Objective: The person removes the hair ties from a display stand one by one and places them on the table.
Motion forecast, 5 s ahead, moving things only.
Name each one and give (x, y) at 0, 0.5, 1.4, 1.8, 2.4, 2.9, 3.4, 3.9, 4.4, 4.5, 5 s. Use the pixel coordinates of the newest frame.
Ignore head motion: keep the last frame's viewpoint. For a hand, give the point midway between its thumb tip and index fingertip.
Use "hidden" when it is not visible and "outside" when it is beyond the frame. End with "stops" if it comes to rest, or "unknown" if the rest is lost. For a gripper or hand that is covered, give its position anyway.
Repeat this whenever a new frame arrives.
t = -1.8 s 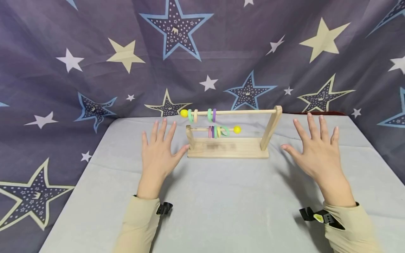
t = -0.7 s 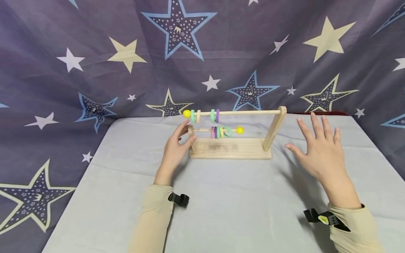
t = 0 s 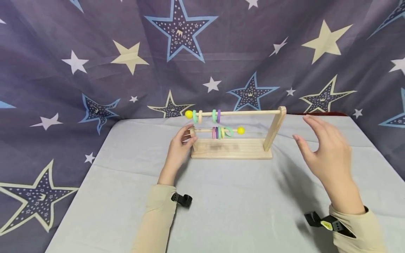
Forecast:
mint green hair tie: (229, 131) (229, 131) (229, 131) (229, 131) (227, 133) (226, 132) (233, 131) (240, 131) (245, 130) (247, 130) (251, 136)
right hand: (293, 125) (263, 139) (232, 141) (228, 138) (221, 137) (220, 137) (229, 136) (236, 134) (241, 134) (242, 134) (247, 141)

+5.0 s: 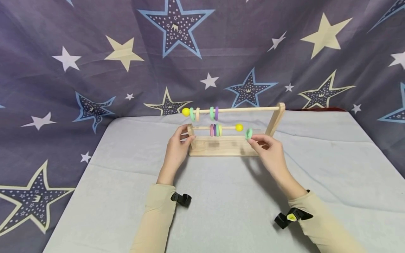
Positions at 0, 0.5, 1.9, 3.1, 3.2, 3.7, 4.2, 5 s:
mint green hair tie: (249, 134) (258, 140) (283, 150) (258, 156) (258, 158) (259, 164) stops
right hand: (245, 139) (256, 145) (282, 154) (259, 160) (258, 161) (260, 166) (256, 161) (236, 152)

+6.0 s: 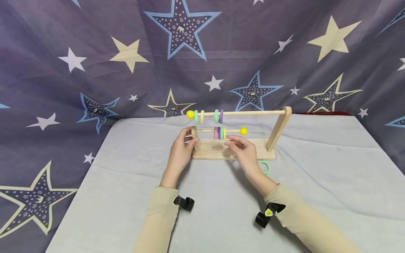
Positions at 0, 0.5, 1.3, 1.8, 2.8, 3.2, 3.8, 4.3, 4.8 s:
pale yellow hair tie: (225, 134) (225, 133) (232, 134) (236, 132) (239, 132) (241, 131) (243, 129) (245, 128) (248, 129)
right hand: (223, 139) (219, 138) (228, 138) (233, 137) (239, 135) (244, 134) (245, 131) (247, 129) (249, 129)

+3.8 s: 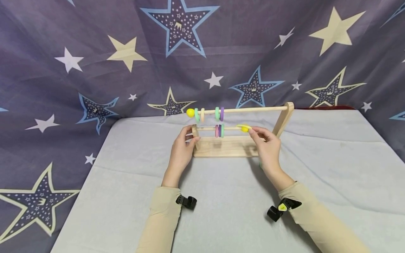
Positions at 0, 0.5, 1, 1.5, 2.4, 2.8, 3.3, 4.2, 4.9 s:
pale yellow hair tie: (244, 126) (246, 126) (250, 126) (255, 124) (258, 131) (257, 134) (256, 141) (248, 160) (245, 162)
right hand: (246, 129) (248, 127) (251, 127) (255, 126) (258, 132) (257, 135) (257, 140) (246, 162) (242, 165)

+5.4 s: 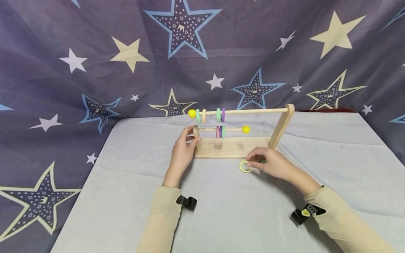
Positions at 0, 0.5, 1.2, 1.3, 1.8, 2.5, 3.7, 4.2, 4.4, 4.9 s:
mint green hair tie: (223, 132) (223, 132) (223, 132) (223, 132) (223, 132) (227, 133) (242, 131) (246, 130) (247, 130) (250, 129)
right hand: (243, 162) (235, 151) (223, 140) (222, 140) (218, 139) (221, 138) (238, 137) (242, 135) (244, 135) (246, 135)

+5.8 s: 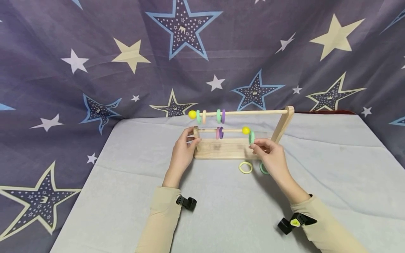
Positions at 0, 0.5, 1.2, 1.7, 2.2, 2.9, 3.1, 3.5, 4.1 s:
mint green hair tie: (252, 138) (246, 145) (235, 158) (231, 163) (229, 164) stops
right hand: (247, 144) (243, 151) (233, 161) (229, 167) (228, 167) (226, 169) (226, 169) (225, 164) (222, 151)

